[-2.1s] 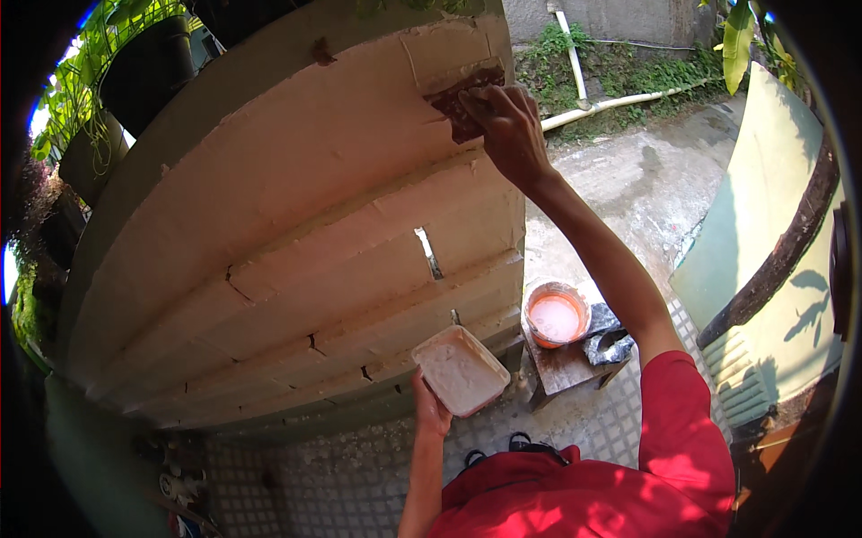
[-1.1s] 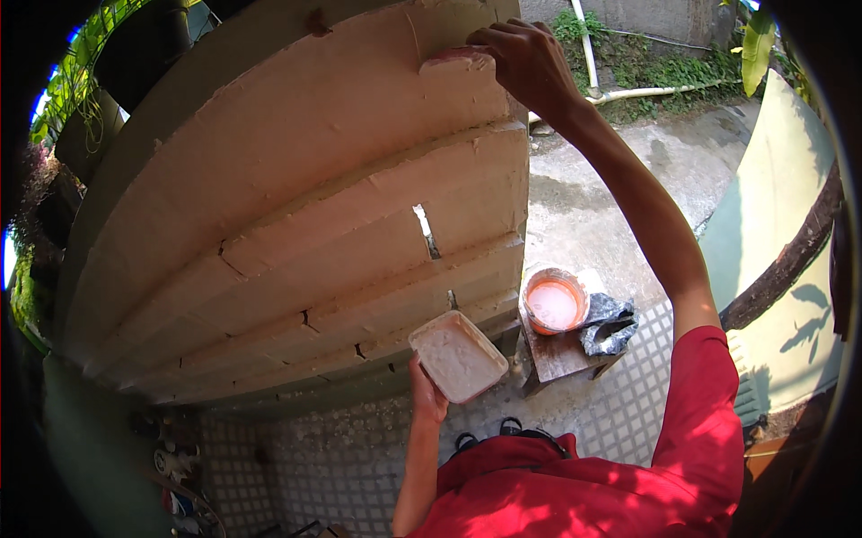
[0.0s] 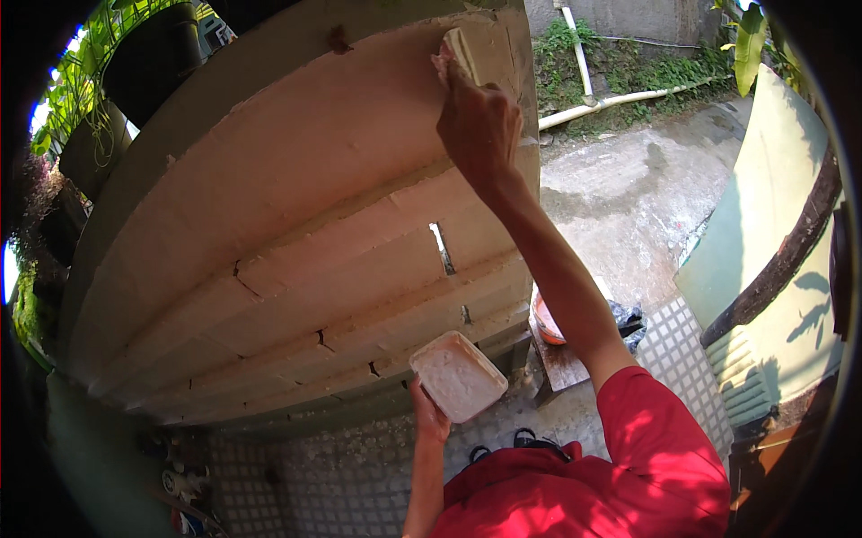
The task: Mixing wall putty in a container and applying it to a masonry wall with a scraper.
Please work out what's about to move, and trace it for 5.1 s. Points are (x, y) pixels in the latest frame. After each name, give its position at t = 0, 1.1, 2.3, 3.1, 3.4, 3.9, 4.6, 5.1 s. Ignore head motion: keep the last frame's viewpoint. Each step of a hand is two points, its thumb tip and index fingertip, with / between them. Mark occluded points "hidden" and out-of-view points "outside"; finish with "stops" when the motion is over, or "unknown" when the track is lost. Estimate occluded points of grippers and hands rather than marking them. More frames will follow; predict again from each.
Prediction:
red putty scraper: (455, 61) (453, 61) (360, 142) (489, 54) (445, 67) (475, 161) (471, 140) (469, 141)
white rectangular putty container: (458, 377) (434, 389) (418, 399) (423, 398) (422, 400) (430, 396) (457, 407) (454, 408)
left hand: (414, 375)/(436, 362) (390, 383)/(413, 371) (378, 391)/(401, 380) (381, 390)/(405, 379) (382, 391)/(405, 379) (389, 389)/(412, 377) (413, 405)/(433, 390) (411, 408)/(430, 391)
right hand: (457, 93)/(450, 80) (456, 100)/(442, 60) (389, 173)/(359, 132) (485, 95)/(471, 57) (472, 93)/(439, 64) (496, 172)/(466, 148) (507, 127)/(478, 123) (502, 122)/(477, 121)

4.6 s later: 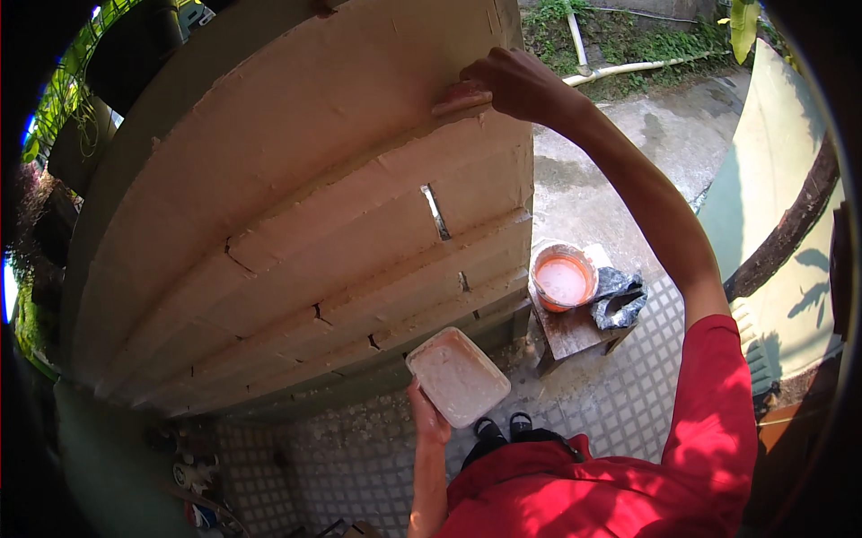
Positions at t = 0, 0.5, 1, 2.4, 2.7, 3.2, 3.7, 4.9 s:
red putty scraper: (461, 101) (459, 102) (458, 37) (392, 200) (445, 339) (424, 361) (433, 344) (431, 142)
white rectangular putty container: (458, 377) (456, 377) (457, 367) (448, 358) (433, 365) (433, 361) (430, 359) (442, 334)
left hand: (413, 376)/(433, 360) (412, 379)/(431, 361) (411, 368)/(429, 351) (396, 363)/(424, 345) (392, 356)/(417, 340) (389, 354)/(416, 345) (380, 348)/(409, 339) (390, 325)/(421, 314)
right hand: (497, 87)/(467, 84) (492, 83)/(466, 82) (466, 81)/(456, 43) (403, 210)/(398, 196) (446, 332)/(447, 313) (430, 355)/(431, 338) (439, 337)/(437, 321) (429, 123)/(422, 121)

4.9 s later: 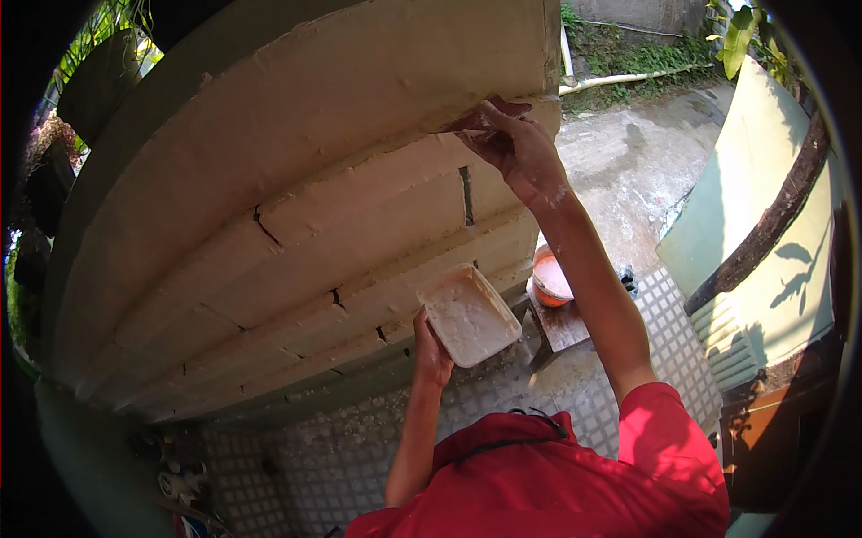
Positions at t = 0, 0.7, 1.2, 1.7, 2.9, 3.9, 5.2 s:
red putty scraper: (485, 124) (418, 30) (479, 105) (434, 87) (395, 21) (379, 41) (407, 120)
white rectangular putty container: (469, 315) (468, 329) (470, 341) (462, 348) (452, 363) (427, 377) (423, 372)
left hand: (418, 306)/(446, 297) (418, 321)/(446, 311) (421, 334)/(448, 324) (414, 341)/(441, 330) (411, 359)/(436, 345) (383, 376)/(406, 362) (379, 371)/(401, 356)
right hand: (487, 106)/(476, 105) outside/(415, 3) (471, 87)/(463, 86) (440, 61)/(434, 65) (412, 3)/(406, 6) (409, 74)/(374, 40) (431, 136)/(404, 111)

